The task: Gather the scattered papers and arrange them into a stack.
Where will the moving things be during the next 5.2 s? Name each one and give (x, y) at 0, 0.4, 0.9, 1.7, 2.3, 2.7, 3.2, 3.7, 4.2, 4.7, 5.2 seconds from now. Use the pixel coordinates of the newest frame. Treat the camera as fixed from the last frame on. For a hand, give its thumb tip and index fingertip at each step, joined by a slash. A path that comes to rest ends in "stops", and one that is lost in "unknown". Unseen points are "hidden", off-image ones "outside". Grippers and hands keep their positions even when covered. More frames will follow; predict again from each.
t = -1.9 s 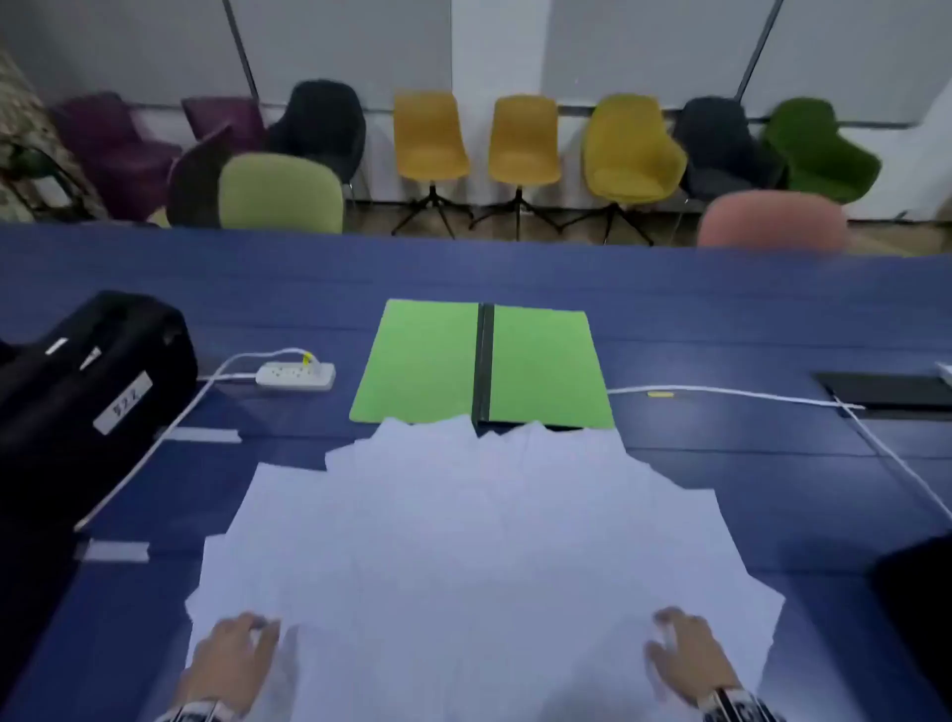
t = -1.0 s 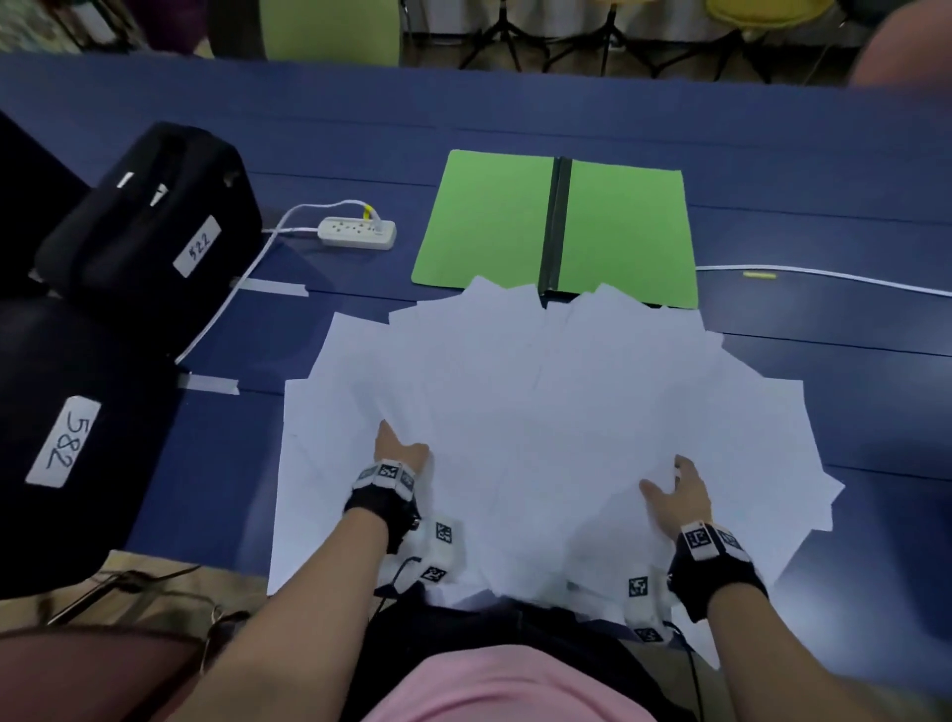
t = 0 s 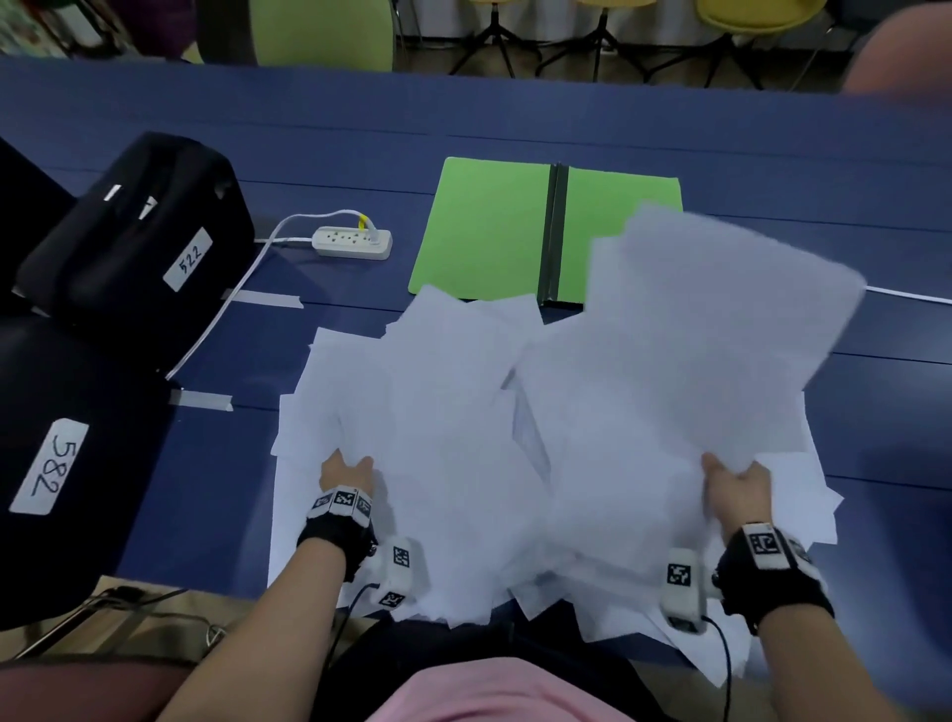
stack of white paper sheets: (547, 439) (536, 442) (520, 465) (539, 464) (559, 448) (589, 443) (620, 421) (600, 391) (516, 466) (511, 464) (522, 462)
left hand: (369, 462)/(359, 463) (417, 443)/(407, 448) (453, 433)/(403, 461) (460, 470)/(413, 473) (445, 476)/(399, 475) (441, 479)/(413, 484) (445, 474)/(396, 470) (440, 467)/(406, 475) (447, 448)/(420, 463) (465, 456)/(423, 463) (466, 465)/(464, 466)
right hand: (705, 455)/(714, 454) (608, 450)/(618, 442) (591, 482)/(588, 460) (705, 494)/(739, 507) (837, 464)/(843, 483) (824, 480)/(845, 506) (887, 445)/(902, 457) (779, 362)/(796, 382) (624, 464)/(634, 454) (598, 465)/(606, 447) (597, 475)/(642, 470)

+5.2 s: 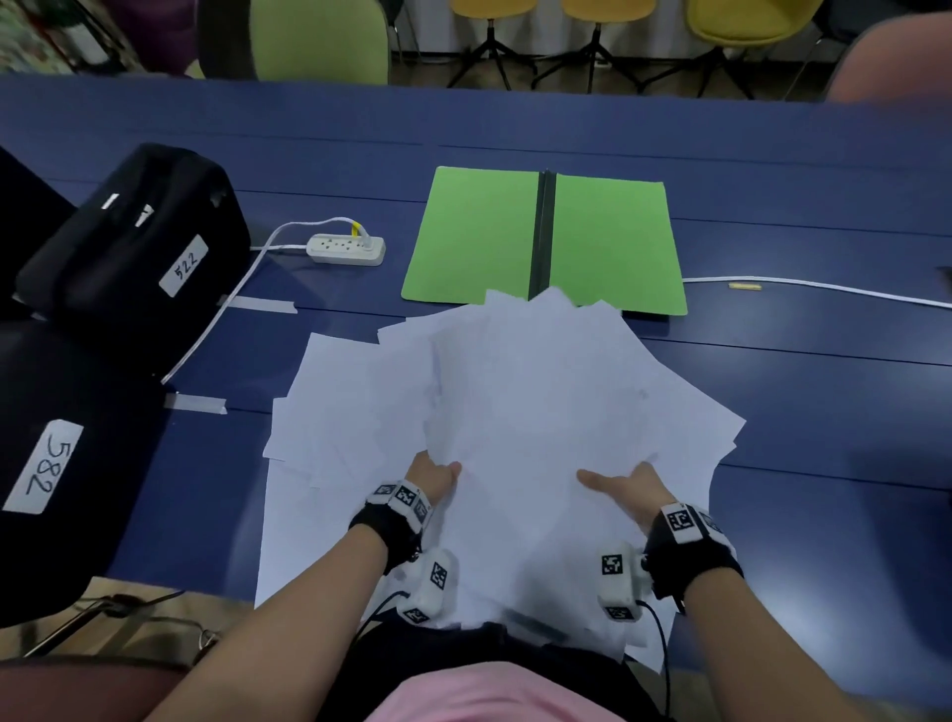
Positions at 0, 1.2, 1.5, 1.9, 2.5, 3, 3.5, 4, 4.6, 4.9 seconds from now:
stack of white paper sheets: (513, 464) (504, 462) (505, 462) (506, 460) (491, 465) (475, 468) (469, 440) (478, 438) (474, 451) (474, 458)
left hand: (455, 465)/(454, 468) (371, 479)/(370, 484) (334, 479)/(293, 488) (369, 462)/(359, 464) (340, 446)/(338, 455) (305, 447)/(284, 454) (247, 378)/(245, 334) (283, 360)/(275, 358) (297, 441)/(279, 451) (316, 468)/(284, 476)
right hand: (585, 476)/(632, 471) (577, 473)/(621, 472) (592, 478)/(608, 476) (584, 487)/(626, 489) (589, 496)/(624, 496) stops

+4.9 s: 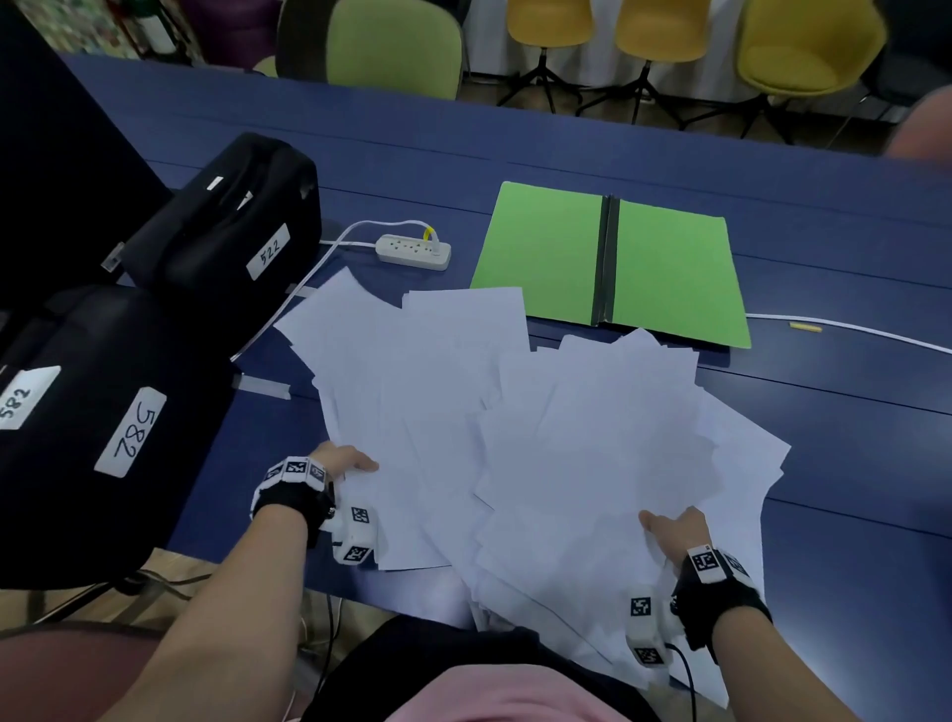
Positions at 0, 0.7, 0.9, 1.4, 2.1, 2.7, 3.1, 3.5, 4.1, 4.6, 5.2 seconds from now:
stack of white paper sheets: (535, 469) (468, 370) (496, 375) (563, 485) (585, 485) (566, 483) (565, 482) (564, 480) (617, 448) (616, 432) (543, 476)
left hand: (382, 462)/(345, 466) (307, 320)/(292, 300) (346, 329)/(326, 311) (450, 467)/(447, 458) (480, 460)/(464, 473) (474, 479)/(451, 471) (491, 469)/(460, 458) (480, 479)/(457, 464) (477, 480)/(461, 468) (475, 480)/(461, 469) (463, 420)/(452, 445)
right hand: (641, 520)/(679, 523) (644, 519)/(682, 524) (645, 522)/(675, 528) (647, 483)/(668, 505) (634, 503)/(669, 512) (643, 495)/(653, 501) (695, 512)/(732, 522) (663, 510)/(675, 521) (884, 459)/(865, 437) (804, 398)/(828, 400) (639, 506)/(632, 502)

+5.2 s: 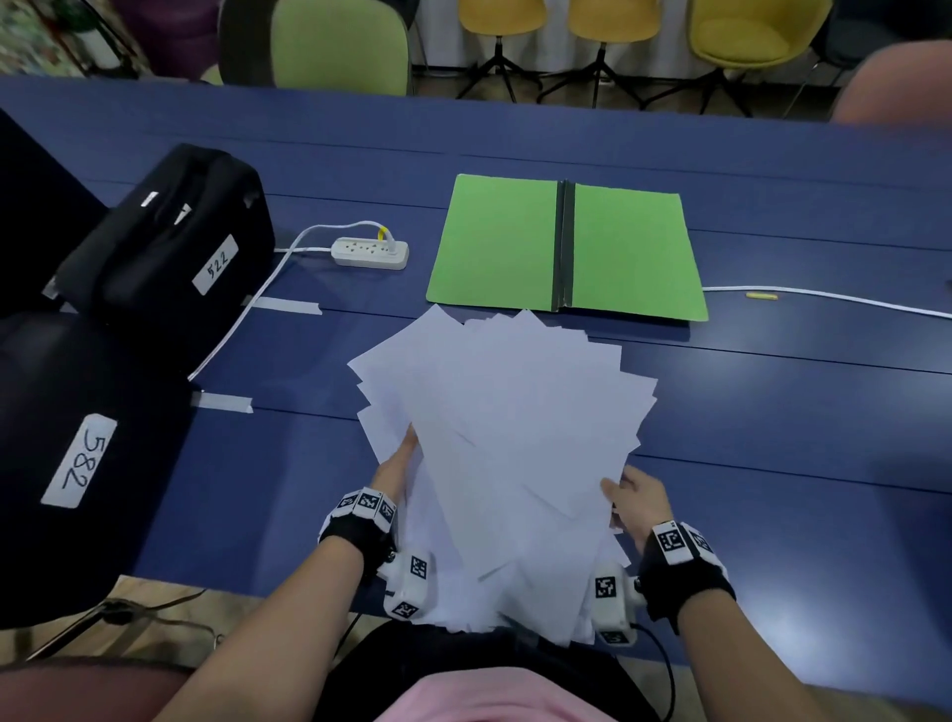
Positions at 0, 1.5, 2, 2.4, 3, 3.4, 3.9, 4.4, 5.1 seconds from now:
stack of white paper sheets: (509, 466) (502, 477) (508, 476) (506, 474) (506, 474) (515, 459) (458, 431) (453, 454) (534, 417)
left hand: (422, 418)/(417, 444) (435, 472)/(402, 482) (424, 459)/(409, 481) (437, 454)/(411, 465) (419, 477)/(405, 476) (445, 475)/(439, 471) (362, 468)/(345, 463) (357, 480)/(355, 482) (404, 483)/(401, 484)
right hand: (605, 486)/(598, 483) (610, 456)/(610, 461) (606, 476)/(615, 463) (583, 522)/(595, 523) (642, 473)/(628, 470) (611, 451)/(603, 445) (588, 458)/(619, 446) (553, 487)/(556, 474) (670, 384)/(676, 379)

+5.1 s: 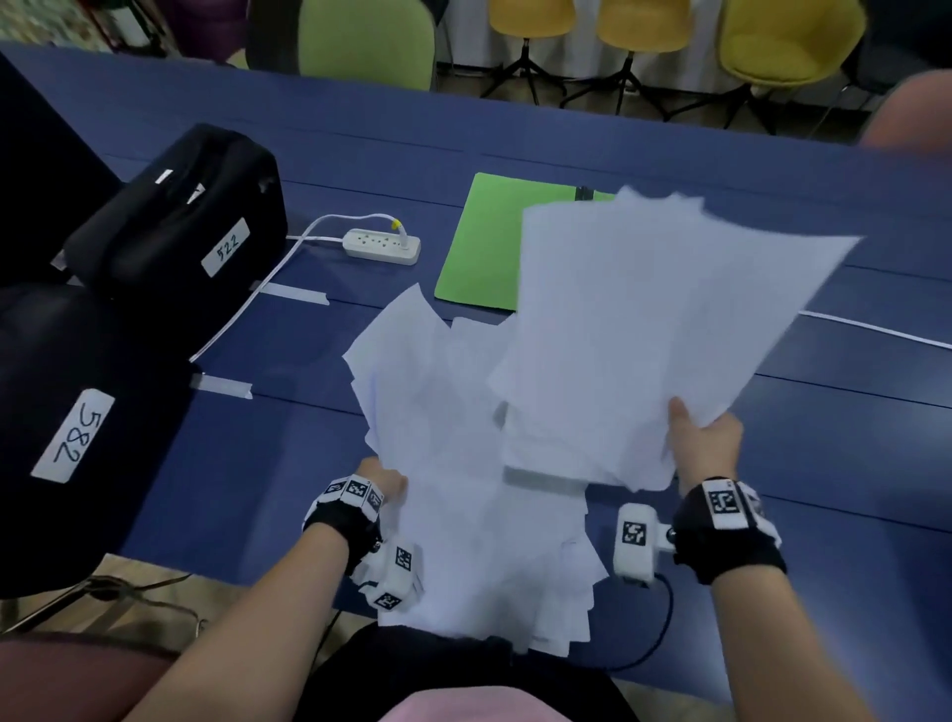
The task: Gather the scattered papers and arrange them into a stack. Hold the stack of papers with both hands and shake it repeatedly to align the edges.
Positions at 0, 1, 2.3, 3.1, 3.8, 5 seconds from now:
stack of white paper sheets: (535, 424) (498, 481) (514, 453) (582, 288) (583, 313) (614, 304)
left hand: (398, 482)/(395, 483) (409, 439)/(395, 439) (449, 476)/(439, 459) (495, 334)/(471, 340) (508, 332)/(478, 326) (524, 329)/(514, 284)
right hand: (677, 401)/(684, 396) (569, 482)/(610, 481) (565, 513)/(575, 499) (650, 376)/(663, 391) (648, 382)/(659, 380) (660, 366)/(678, 362)

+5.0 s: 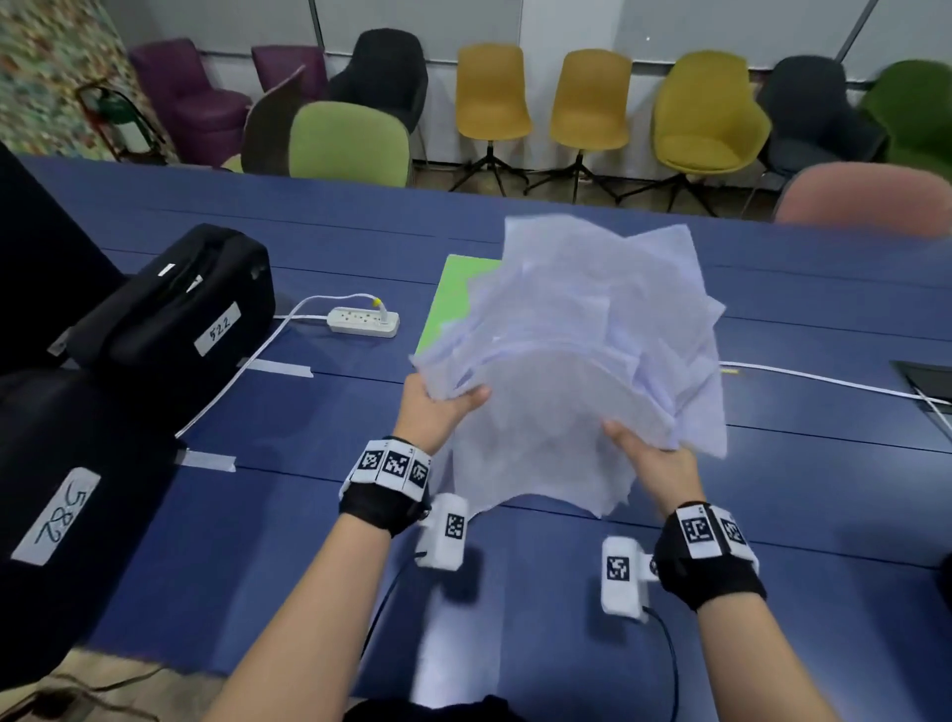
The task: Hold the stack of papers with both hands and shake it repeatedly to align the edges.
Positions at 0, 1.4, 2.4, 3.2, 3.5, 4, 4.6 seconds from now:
stack of white paper sheets: (565, 365) (563, 385) (558, 385) (552, 392) (556, 386) (551, 386) (548, 383)
left hand: (490, 390)/(478, 352) (488, 433)/(453, 433) (477, 411)/(450, 380) (466, 442)/(455, 399) (474, 437)/(460, 413) (469, 434)/(452, 413) (448, 412)/(421, 402)
right hand: (611, 417)/(627, 412) (608, 452)/(624, 438) (625, 449)/(621, 428) (627, 432)/(625, 409) (694, 401)/(681, 410) (690, 382)/(658, 399) (582, 441)/(611, 449)

